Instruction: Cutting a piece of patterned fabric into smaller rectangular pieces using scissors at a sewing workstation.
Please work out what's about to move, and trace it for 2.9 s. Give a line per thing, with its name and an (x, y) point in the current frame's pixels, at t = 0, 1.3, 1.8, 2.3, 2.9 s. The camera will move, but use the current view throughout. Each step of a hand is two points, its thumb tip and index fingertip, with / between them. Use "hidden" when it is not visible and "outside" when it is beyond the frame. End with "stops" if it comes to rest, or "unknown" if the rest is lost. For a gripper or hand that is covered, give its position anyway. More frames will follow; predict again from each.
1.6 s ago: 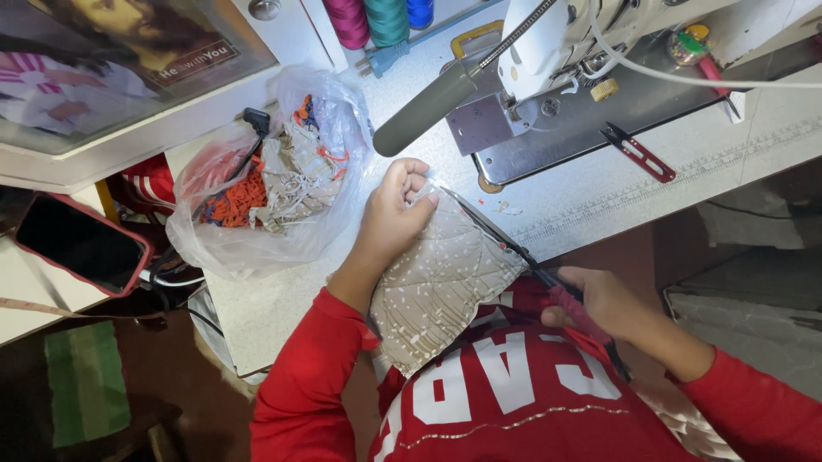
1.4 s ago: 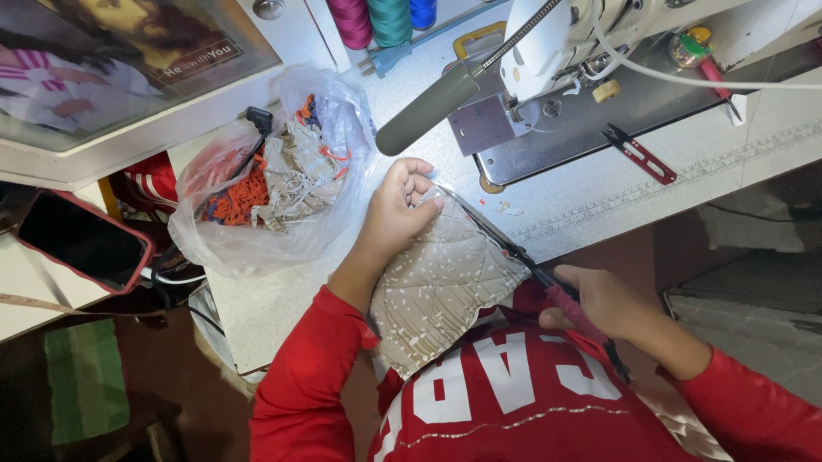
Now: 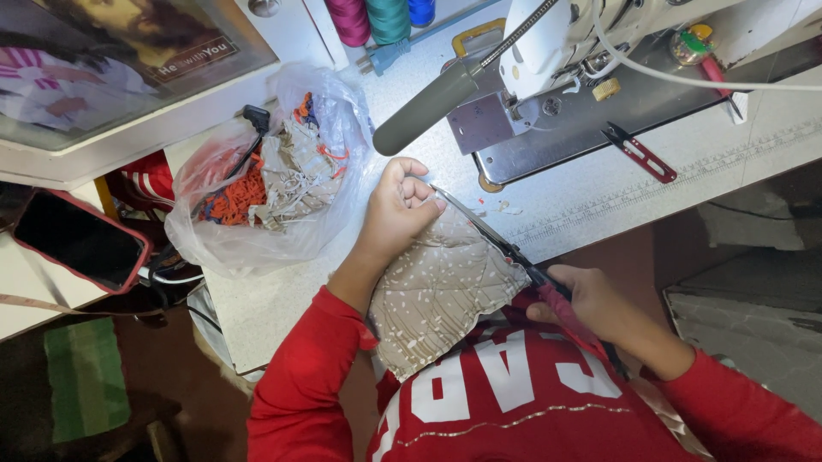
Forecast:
large scissors with red-wrapped handle: (529, 267) (569, 268) (568, 280) (584, 288) (615, 218)
left hand: (438, 205)/(425, 173) (504, 219)/(509, 199) (510, 226)/(533, 168) (477, 205)/(479, 202) (474, 196)/(482, 189)
right hand: (524, 312)/(554, 310) (633, 293)/(596, 325) (657, 290)/(607, 329) (679, 297)/(623, 338) (604, 274)/(627, 267)

